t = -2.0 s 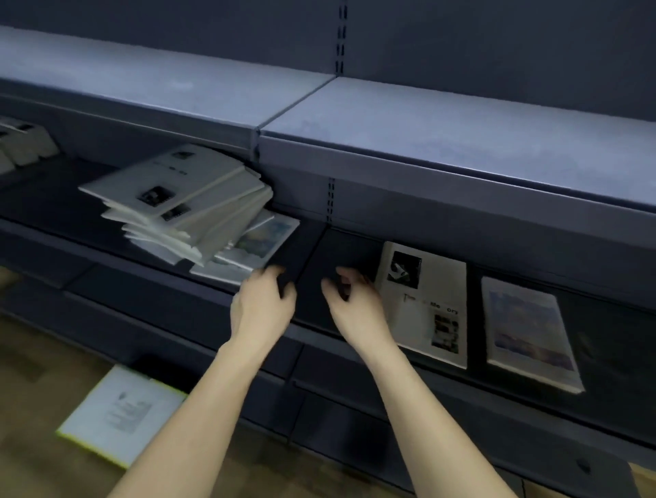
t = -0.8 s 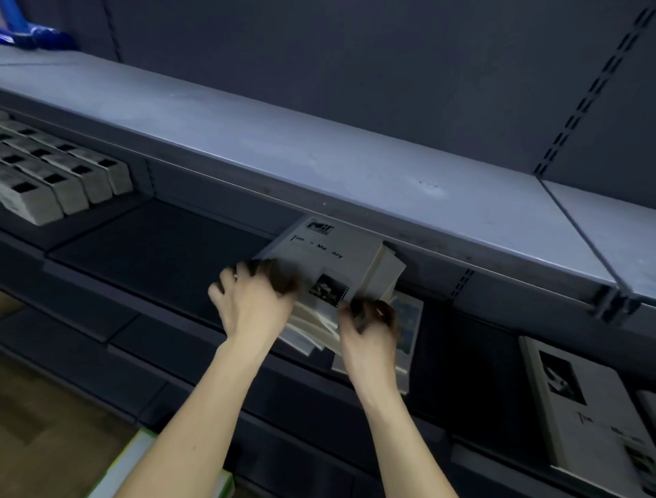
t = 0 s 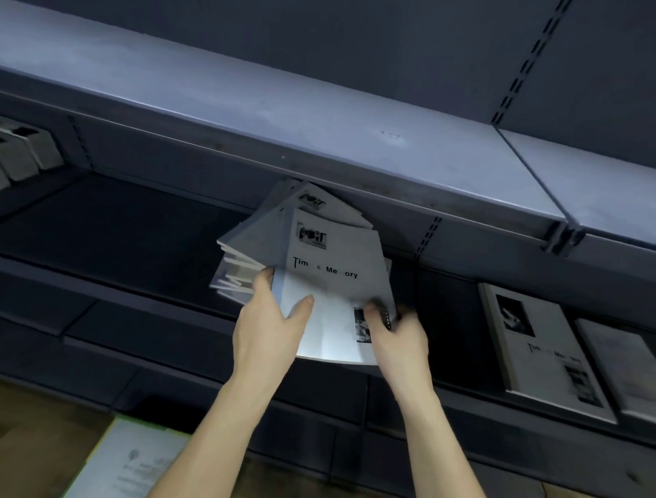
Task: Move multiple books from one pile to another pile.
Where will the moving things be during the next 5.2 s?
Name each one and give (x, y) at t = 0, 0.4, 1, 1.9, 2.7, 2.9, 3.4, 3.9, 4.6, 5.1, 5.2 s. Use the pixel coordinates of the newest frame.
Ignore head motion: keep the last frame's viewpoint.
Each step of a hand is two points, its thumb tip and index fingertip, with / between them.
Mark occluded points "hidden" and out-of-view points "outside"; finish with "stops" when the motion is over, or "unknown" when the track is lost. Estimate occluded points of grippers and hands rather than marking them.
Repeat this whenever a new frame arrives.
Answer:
white Time & Memory notebook with blue spine: (333, 287) (410, 314) (554, 383) (547, 356) (539, 348) (540, 347) (545, 347) stops
white Time & Memory notebook with blue spine: (279, 228) (279, 228) (279, 228) (279, 228) (279, 228) (279, 228) (279, 228) (279, 228) (279, 228) (306, 238) (312, 242)
left hand: (308, 293)/(273, 267) (392, 328)/(364, 296) (554, 406)/(515, 365) (535, 380)/(516, 346) (526, 369)/(509, 341) (528, 368)/(511, 340) (541, 374)/(516, 340) (503, 368)/(471, 338) (302, 284)/(280, 254) (301, 282)/(292, 276) (300, 280)/(293, 272)
right hand: (370, 300)/(377, 303) (457, 337)/(465, 333) (631, 441)/(638, 432) (594, 405)/(610, 388) (580, 392)/(585, 378) (582, 391)/(589, 375) (587, 389)/(587, 370) (540, 380)/(532, 351) (339, 295)/(352, 279) (326, 279)/(334, 284) (334, 280)/(347, 280)

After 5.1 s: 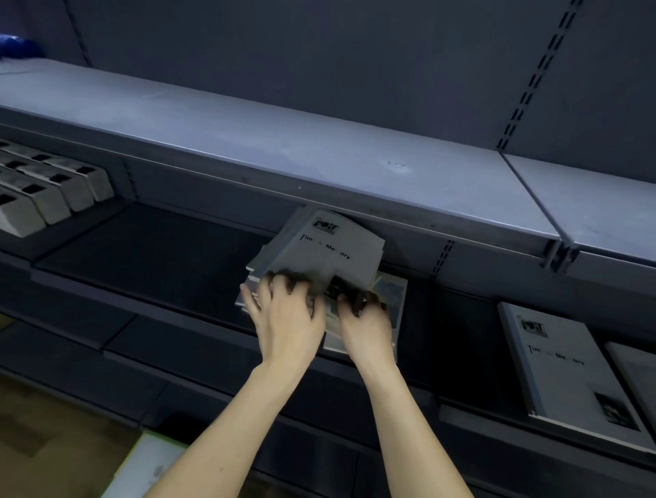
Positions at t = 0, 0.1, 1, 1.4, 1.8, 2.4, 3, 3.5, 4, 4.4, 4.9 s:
white Time & Memory notebook with blue spine: (323, 259) (328, 262) (374, 308) (442, 329) (515, 362) (566, 377) (563, 369) (568, 369) (576, 371) stops
left hand: (316, 298)/(309, 293) (316, 296)/(310, 289) (350, 319)/(325, 295) (425, 342)/(399, 314) (515, 378)/(481, 340) (580, 422)/(546, 379) (562, 400)/(543, 371) (592, 419)/(556, 380) (563, 397)/(533, 363) (518, 385)/(488, 355) (413, 338)/(397, 314)
right hand: (340, 295)/(348, 301) (347, 296)/(361, 297) (415, 332)/(420, 326) (492, 355)/(499, 352) (575, 397)/(577, 392) (633, 433)/(637, 412) (621, 423)/(635, 407) (619, 422)/(629, 402) (613, 408)/(618, 389) (549, 387)/(544, 364) (452, 337)/(442, 325)

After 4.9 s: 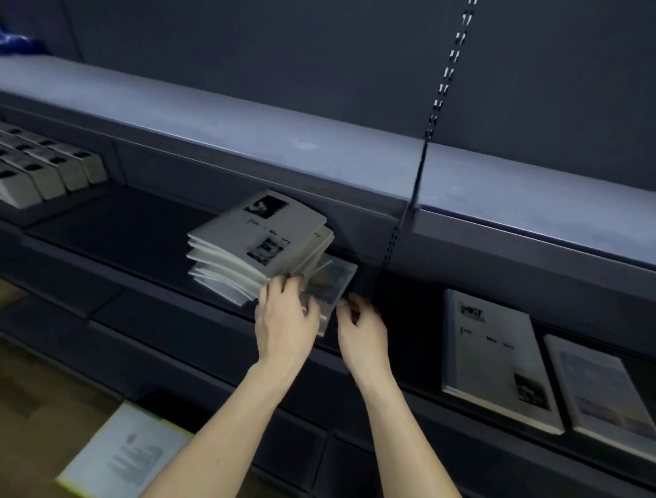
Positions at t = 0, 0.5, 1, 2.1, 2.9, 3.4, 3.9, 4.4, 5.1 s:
white Time & Memory notebook with beige spine: (259, 232) (259, 232) (265, 231) (319, 285) (437, 335) (483, 353) (489, 354) stops
left hand: (310, 296)/(301, 276) (235, 262)/(230, 241) (241, 259)/(235, 248) (275, 288)/(262, 266) (416, 344)/(397, 316) (474, 363)/(453, 335) (486, 376)/(466, 344) (481, 374)/(463, 346) (483, 372)/(463, 339)
right hand: (344, 297)/(346, 290) (269, 272)/(285, 266) (272, 259)/(285, 263) (336, 295)/(344, 299) (481, 354)/(482, 364) (530, 377)/(535, 377) (527, 387)/(555, 383) (526, 390)/(548, 376) (524, 386)/(539, 375)

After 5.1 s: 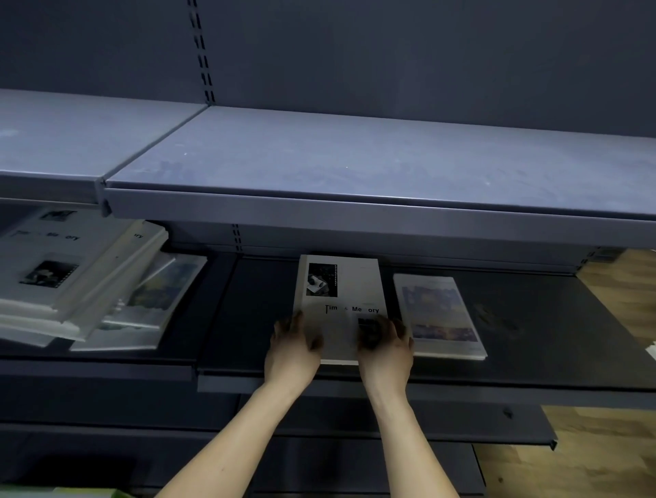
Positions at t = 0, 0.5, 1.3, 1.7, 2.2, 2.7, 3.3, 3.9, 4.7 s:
white Time & Memory notebook with blue spine: (45, 253) (45, 253) (45, 253) (56, 251) (72, 254) (102, 285) (161, 304) (287, 311) (338, 309)
left hand: (319, 333)/(302, 305) (234, 325)/(218, 303) outside outside outside outside (78, 320)/(62, 300) (238, 324)/(226, 303) (312, 334)/(283, 309)
right hand: (360, 333)/(374, 318) (267, 326)/(278, 306) (49, 312)/(73, 296) (41, 296)/(51, 289) (63, 275)/(74, 282) (107, 307)/(134, 304) (163, 315)/(195, 313) (313, 323)/(325, 328) (372, 336)/(388, 315)

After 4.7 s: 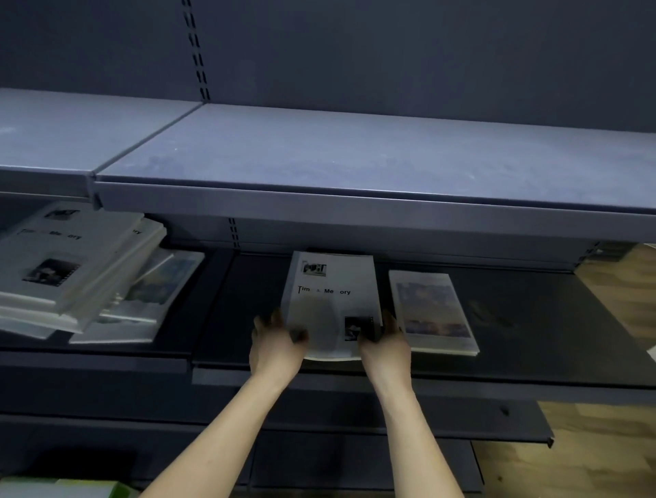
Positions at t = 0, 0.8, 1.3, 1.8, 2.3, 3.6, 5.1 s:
white Time & Memory notebook with blue spine: (49, 249) (49, 249) (49, 249) (49, 249) (49, 249) (88, 270) (320, 306)
left hand: (304, 328)/(276, 303) (313, 324)/(284, 301) (268, 324)/(250, 300) (152, 310)/(148, 293) (9, 301)/(0, 277) outside (281, 314)/(259, 286)
right hand: (363, 330)/(380, 309) (362, 331)/(370, 312) (304, 320)/(311, 303) (194, 308)/(203, 289) (62, 302)/(77, 287) (105, 286)/(121, 285) (344, 323)/(360, 316)

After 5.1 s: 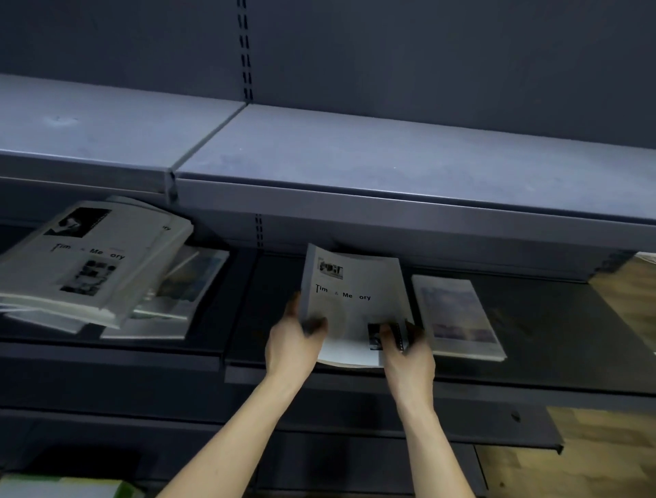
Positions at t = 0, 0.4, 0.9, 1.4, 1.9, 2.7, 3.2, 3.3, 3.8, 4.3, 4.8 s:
white Time & Memory notebook with blue spine: (354, 308) (369, 308) (365, 302) stops
white Time & Memory notebook with beige spine: (80, 255) (80, 255) (80, 255) (80, 255) (80, 255) (80, 255) (80, 255) (101, 255) (121, 268) (169, 293) (236, 300)
left hand: (322, 315)/(299, 286) (345, 325)/(321, 299) (341, 317)/(329, 299) (340, 316)/(329, 298) (308, 304)/(294, 285) (107, 296)/(100, 274) (1, 294)/outside outside (45, 305)/(1, 274) (67, 308)/(52, 283) (157, 311)/(148, 290)
right hand: (385, 325)/(397, 319) (401, 338)/(415, 321) (387, 336)/(409, 318) (387, 335)/(409, 317) (348, 304)/(356, 287) (150, 294)/(156, 280) (77, 295)/(88, 289) (85, 294)/(97, 294) (119, 272)/(126, 275) (158, 299)/(166, 302) (243, 307)/(260, 304)

